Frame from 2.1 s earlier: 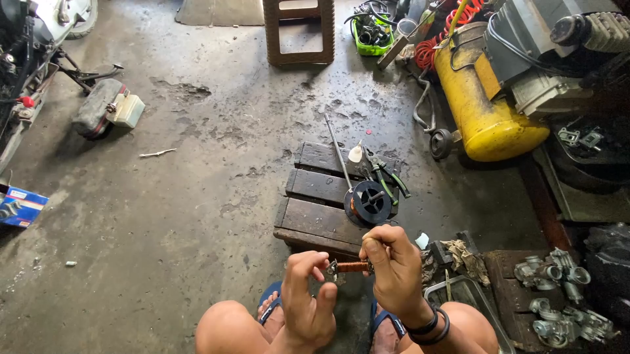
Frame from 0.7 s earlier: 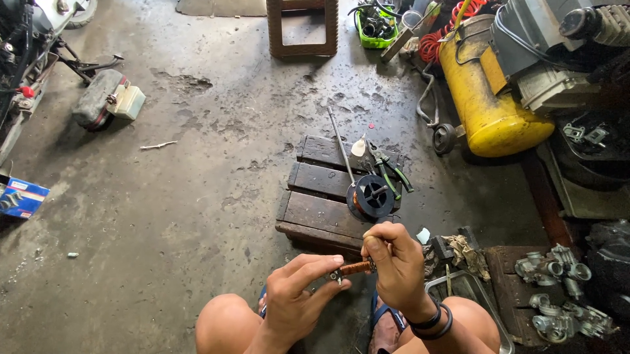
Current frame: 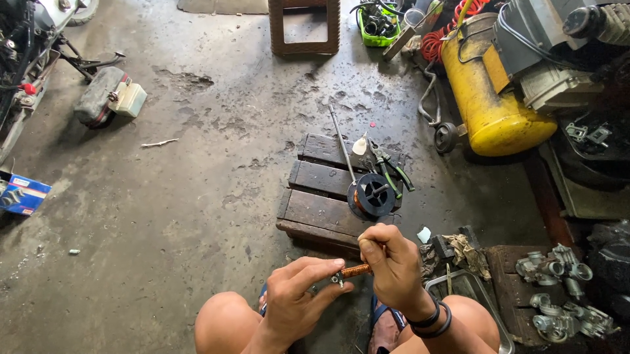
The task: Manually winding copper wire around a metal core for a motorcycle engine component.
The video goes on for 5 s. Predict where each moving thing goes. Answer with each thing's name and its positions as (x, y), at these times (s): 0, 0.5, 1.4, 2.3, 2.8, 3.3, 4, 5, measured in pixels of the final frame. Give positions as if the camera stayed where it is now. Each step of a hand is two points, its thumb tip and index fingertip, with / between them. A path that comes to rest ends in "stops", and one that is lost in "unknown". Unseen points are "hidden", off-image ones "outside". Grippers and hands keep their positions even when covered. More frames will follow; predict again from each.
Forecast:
copper-wound metal core: (354, 270) (355, 268) (355, 269) (352, 271) (342, 273) (349, 268) (356, 207) (359, 242)
left hand: (351, 286)/(340, 264) (354, 288)/(342, 259) (351, 284)/(342, 258) (315, 275)/(319, 276) (324, 267)/(328, 284) (338, 281)/(338, 256) (346, 216)/(345, 199) (351, 251)/(349, 233)
right hand: (366, 241)/(361, 241) (372, 242)/(367, 241) (373, 242)/(368, 241) (371, 246)/(368, 245) (360, 256)/(358, 252) (367, 243)/(365, 242) (370, 181)/(370, 184) (372, 213)/(368, 215)

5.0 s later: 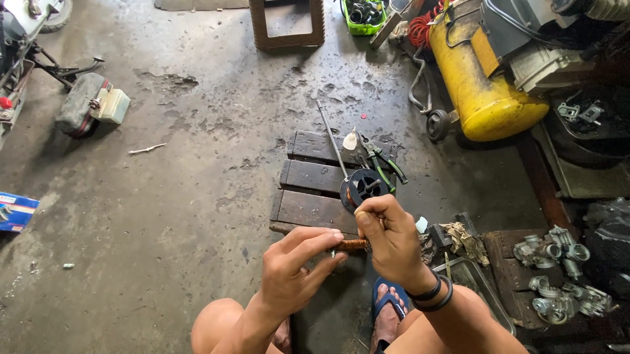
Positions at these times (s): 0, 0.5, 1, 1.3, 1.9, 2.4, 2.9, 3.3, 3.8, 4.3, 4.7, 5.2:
copper-wound metal core: (350, 245) (351, 251) (355, 264) (356, 274) (354, 287) (349, 282) (326, 261) (343, 289) (330, 279) (320, 273) (332, 287) (326, 289)
left hand: (343, 255)/(339, 237) (340, 261)/(338, 251) (345, 281)/(343, 271) (345, 288)/(342, 280) (346, 302)/(339, 295) (341, 299)/(334, 292) (307, 281)/(315, 274) (332, 306)/(329, 299) (319, 295)/(320, 289) (313, 290)/(308, 283) (323, 305)/(319, 297) (317, 308)/(311, 299)
right hand: (363, 214)/(359, 216) (364, 219)/(360, 221) (361, 232)/(357, 233) (365, 237)/(365, 237) (363, 242)/(363, 244) (355, 247)/(353, 249) (361, 290)/(358, 281) (348, 251)/(348, 249) (349, 290)/(354, 288) (348, 312)/(349, 309) (355, 267)/(342, 269) (339, 258)/(337, 263)

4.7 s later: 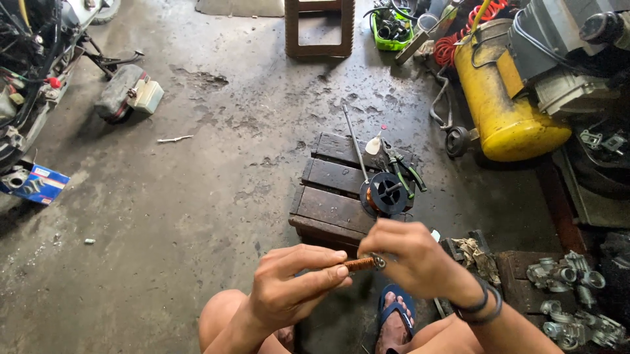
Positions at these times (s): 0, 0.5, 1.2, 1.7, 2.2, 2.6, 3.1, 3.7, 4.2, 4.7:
copper-wound metal core: (357, 264) (353, 264) (341, 257) (339, 240) (342, 249) (345, 255) (345, 257) (341, 250) stops
left hand: (347, 280)/(345, 270) (342, 281)/(338, 271) (332, 275)/(329, 265) (327, 256)/(327, 247) (330, 263)/(329, 256) (334, 271)/(331, 263) (336, 273)/(332, 263) (328, 266)/(327, 259) stops
right hand: (376, 254)/(364, 254) (363, 242)/(360, 247) (359, 294)/(360, 294) (355, 273)/(361, 273) (354, 275)/(359, 274) (365, 237)/(354, 243) (353, 236)/(355, 240) (352, 269)/(358, 267) (351, 265)/(360, 264) (350, 260)/(362, 262)

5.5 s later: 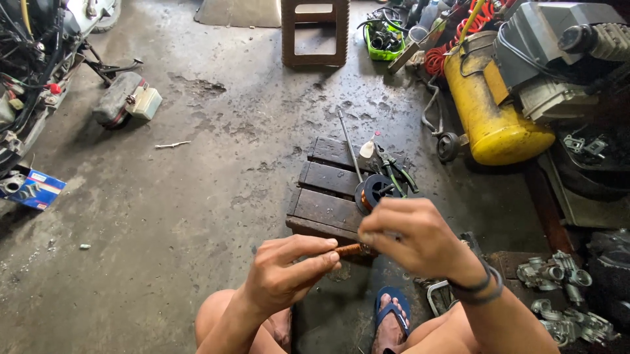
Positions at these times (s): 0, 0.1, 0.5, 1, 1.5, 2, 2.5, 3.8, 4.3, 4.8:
copper-wound metal core: (348, 250) (350, 255) (342, 243) (349, 251) (360, 246) (367, 241) (374, 234) (379, 229) (385, 225) (388, 225)
left hand: (333, 265)/(335, 257) (336, 271)/(337, 263) (331, 260)/(330, 250) (336, 267)/(337, 258) (346, 260)/(349, 255) (356, 250)/(356, 234) (328, 235)/(326, 231) (337, 232)/(339, 229) (344, 235)/(344, 231) (348, 234)/(346, 228)
right hand: (362, 236)/(363, 234) (355, 226)/(357, 225) (356, 263)/(364, 267) (363, 237)/(362, 234) (373, 226)/(370, 231) (382, 220)/(376, 225) (394, 214)/(387, 218) (400, 209)/(393, 214) (405, 205)/(399, 211) (409, 206)/(402, 210)

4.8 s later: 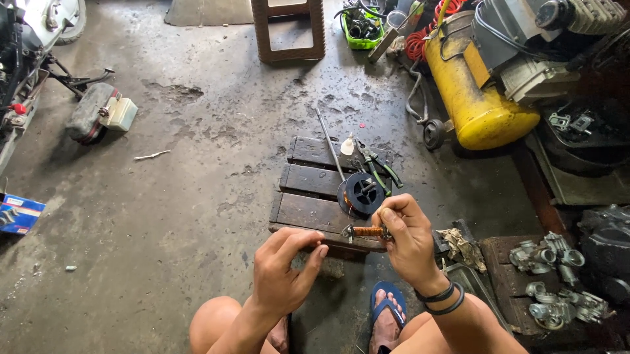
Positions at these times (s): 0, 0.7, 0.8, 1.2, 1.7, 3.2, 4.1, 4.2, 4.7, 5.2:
copper-wound metal core: (367, 231) (351, 245) (350, 245) (350, 245) (348, 247) (318, 249) (322, 280) (326, 288) (313, 263) (325, 301)
left hand: (323, 246)/(321, 239) (338, 258)/(330, 238) (337, 257)/(330, 239) (334, 256)/(328, 235) (338, 258)/(333, 238) (310, 264)/(305, 251) (303, 292)/(307, 277) (309, 302)/(310, 284) (302, 277)/(298, 262) (309, 319)/(307, 300)
right hand: (387, 209)/(380, 214) (368, 221)/(363, 226) (368, 221)/(363, 226) (366, 222)/(362, 226) (365, 224)/(360, 228) (339, 266)/(340, 263) (336, 263)/(338, 260) (340, 258)/(338, 257) (327, 283)/(329, 280) (338, 292)/(339, 283)

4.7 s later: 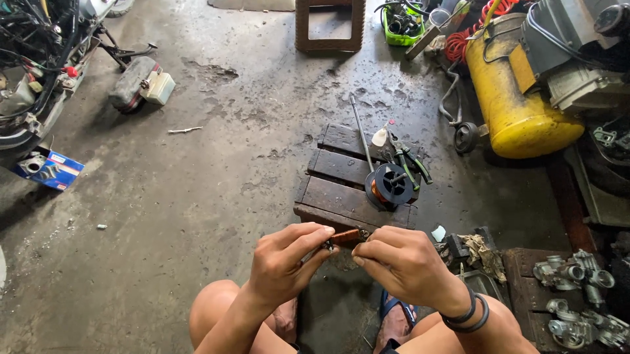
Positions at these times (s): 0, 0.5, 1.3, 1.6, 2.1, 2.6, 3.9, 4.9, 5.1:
copper-wound metal core: (345, 236) (358, 269) (349, 271) (354, 291) (364, 293) (371, 314) (363, 307) stops
left hand: (332, 249)/(331, 233) (342, 284)/(341, 266) (333, 287)/(329, 268) (332, 306)/(336, 288) (343, 307)/(345, 289) (349, 325)/(353, 305) (345, 323)/(345, 302) (353, 318)/(349, 299) (350, 324)/(347, 300)
right hand: (356, 257)/(357, 256) (373, 261)/(374, 254) (368, 307)/(374, 305) (377, 333)/(376, 324) (391, 332)/(394, 328) (389, 284)/(387, 278) (375, 282)/(371, 287) (396, 272)/(393, 268) (377, 264)/(376, 263)

